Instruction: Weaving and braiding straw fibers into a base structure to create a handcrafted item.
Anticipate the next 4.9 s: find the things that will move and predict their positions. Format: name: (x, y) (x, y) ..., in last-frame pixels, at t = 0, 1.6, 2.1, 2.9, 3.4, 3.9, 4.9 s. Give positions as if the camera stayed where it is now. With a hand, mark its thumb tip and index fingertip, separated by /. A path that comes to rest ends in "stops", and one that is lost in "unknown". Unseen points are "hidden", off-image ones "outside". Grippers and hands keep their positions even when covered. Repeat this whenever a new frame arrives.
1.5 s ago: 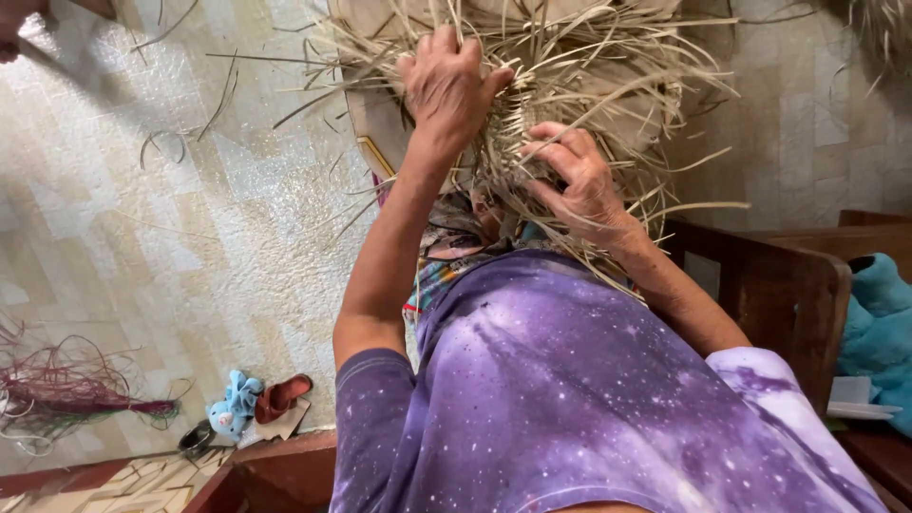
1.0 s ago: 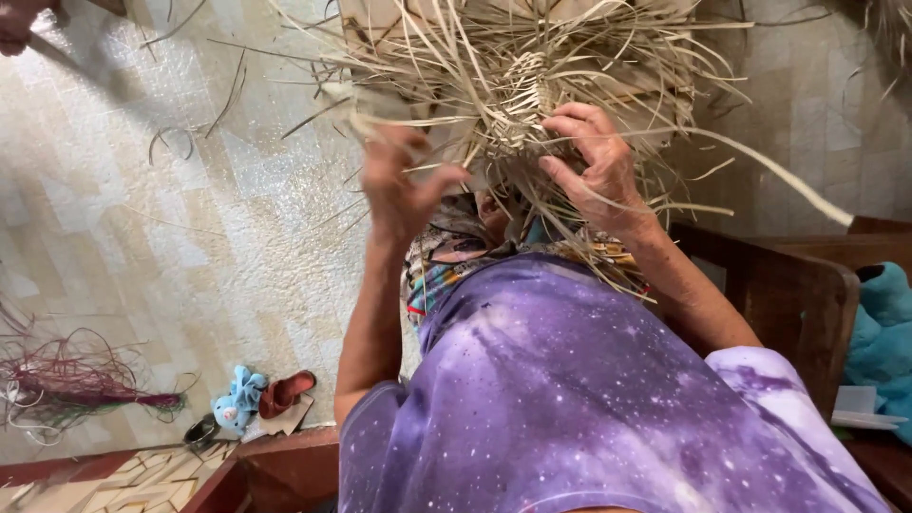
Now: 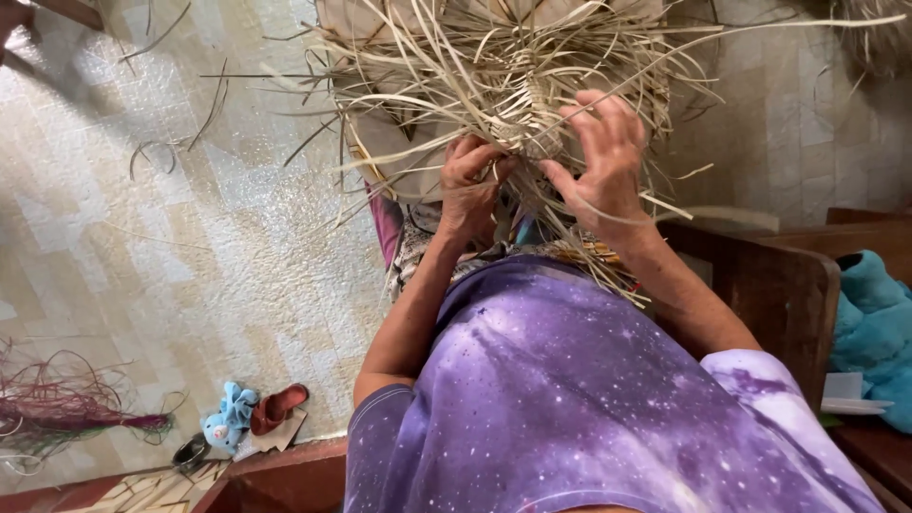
left hand: (517, 161)/(513, 155) (507, 173)/(502, 170) (505, 163)/(503, 158) (508, 162)/(502, 156) (507, 163)/(503, 162) (511, 168)/(505, 170) (512, 152)/(510, 157)
right hand: (541, 160)/(565, 110) (445, 85)/(461, 67) (514, 153)/(500, 141) (494, 145)/(485, 141) (492, 176)/(497, 170) unknown

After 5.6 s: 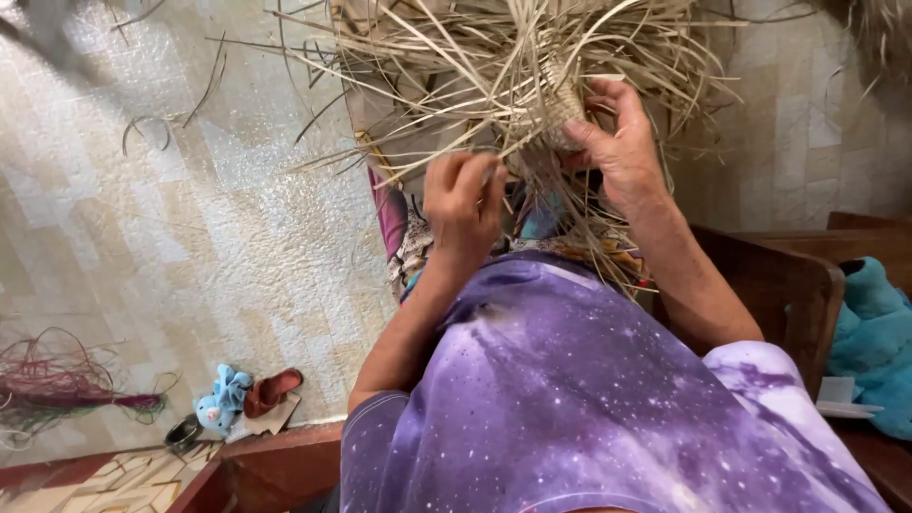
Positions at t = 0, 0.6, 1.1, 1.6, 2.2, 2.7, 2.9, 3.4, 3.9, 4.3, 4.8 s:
left hand: (509, 172)/(498, 167) (515, 152)/(513, 144) (513, 159)/(512, 154) (512, 146)/(515, 140) (511, 150)/(509, 144) (521, 146)/(523, 139) (522, 148)/(527, 145) (532, 150)/(535, 146) (541, 142)/(542, 138) (545, 139)/(546, 135) (543, 144)/(540, 147)
right hand: (567, 122)/(589, 85) (564, 137)/(559, 110) (559, 143)/(552, 120) (557, 144)/(555, 116) (559, 139)/(552, 113) (548, 147)/(541, 134) (518, 143)/(515, 136) (549, 162)/(553, 172) (568, 172)/(562, 161) (562, 164)/(566, 162) (561, 145)/(534, 125)

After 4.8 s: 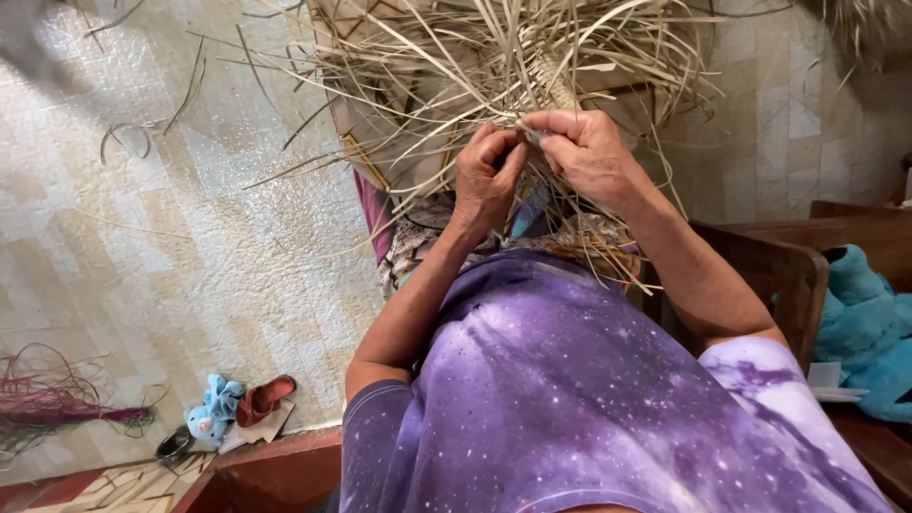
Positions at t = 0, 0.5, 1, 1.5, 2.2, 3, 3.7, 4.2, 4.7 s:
left hand: (528, 141)/(526, 144) (525, 144)/(521, 151) (529, 141)/(530, 134) (531, 137)/(526, 148) (532, 139)/(524, 152) (534, 138)/(525, 150) (532, 140)/(515, 153) (528, 137)/(523, 149) (529, 143)/(513, 160)
right hand: (546, 142)/(518, 122) (536, 133)/(525, 117) (510, 123)/(522, 123) (537, 164)/(539, 162) (558, 162)/(560, 154) (557, 169)/(538, 161) (537, 125)/(521, 108) (515, 123)/(547, 123) (539, 167)/(554, 169)

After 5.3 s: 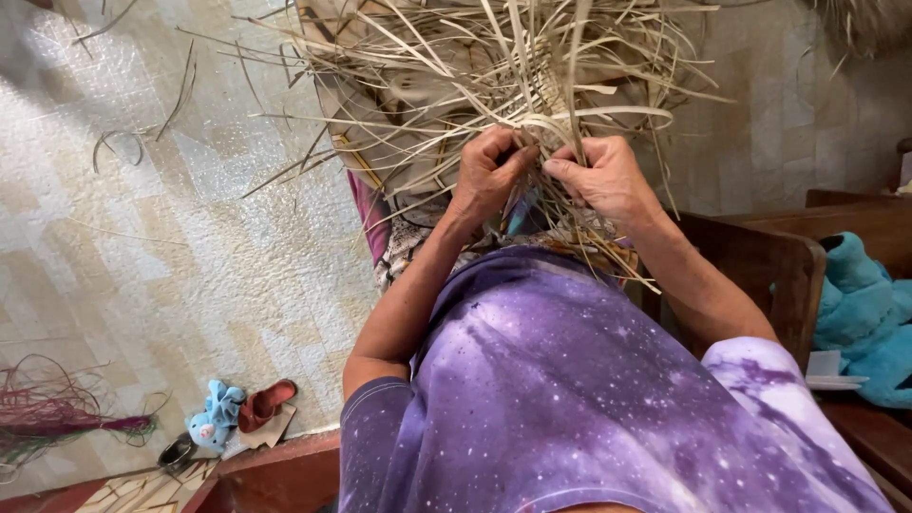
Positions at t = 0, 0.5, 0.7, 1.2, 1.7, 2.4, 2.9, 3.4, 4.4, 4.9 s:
left hand: (536, 148)/(522, 158) (541, 148)/(530, 154) (535, 142)/(527, 150) (530, 136)/(525, 144) (530, 142)/(529, 146) (529, 139)/(527, 131) (522, 137)/(523, 142) (498, 135)/(496, 143) (514, 131)/(508, 150) (347, 29)/(345, 41)
right hand: (546, 165)/(551, 169) (555, 145)/(536, 143) (542, 146)/(537, 161) (533, 126)/(527, 121) (519, 118)/(524, 114) (522, 132)/(529, 118) (533, 139)/(542, 141) (670, 88)/(699, 66) (532, 193)/(541, 197) (533, 191)/(549, 206)

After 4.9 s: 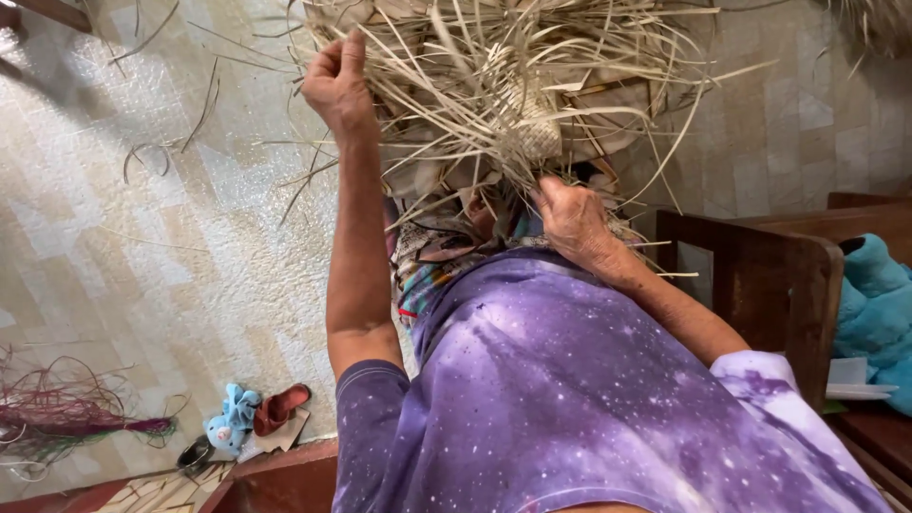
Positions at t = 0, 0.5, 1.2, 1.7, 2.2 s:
left hand: (354, 40)/(353, 52) (497, 163)/(491, 161) (500, 155)/(502, 150) (506, 152)/(501, 148) (375, 370)/(365, 383)
right hand: (534, 193)/(551, 208) (528, 191)/(540, 201) (525, 169)/(522, 179) (521, 167)/(523, 174) (519, 168)/(531, 187)

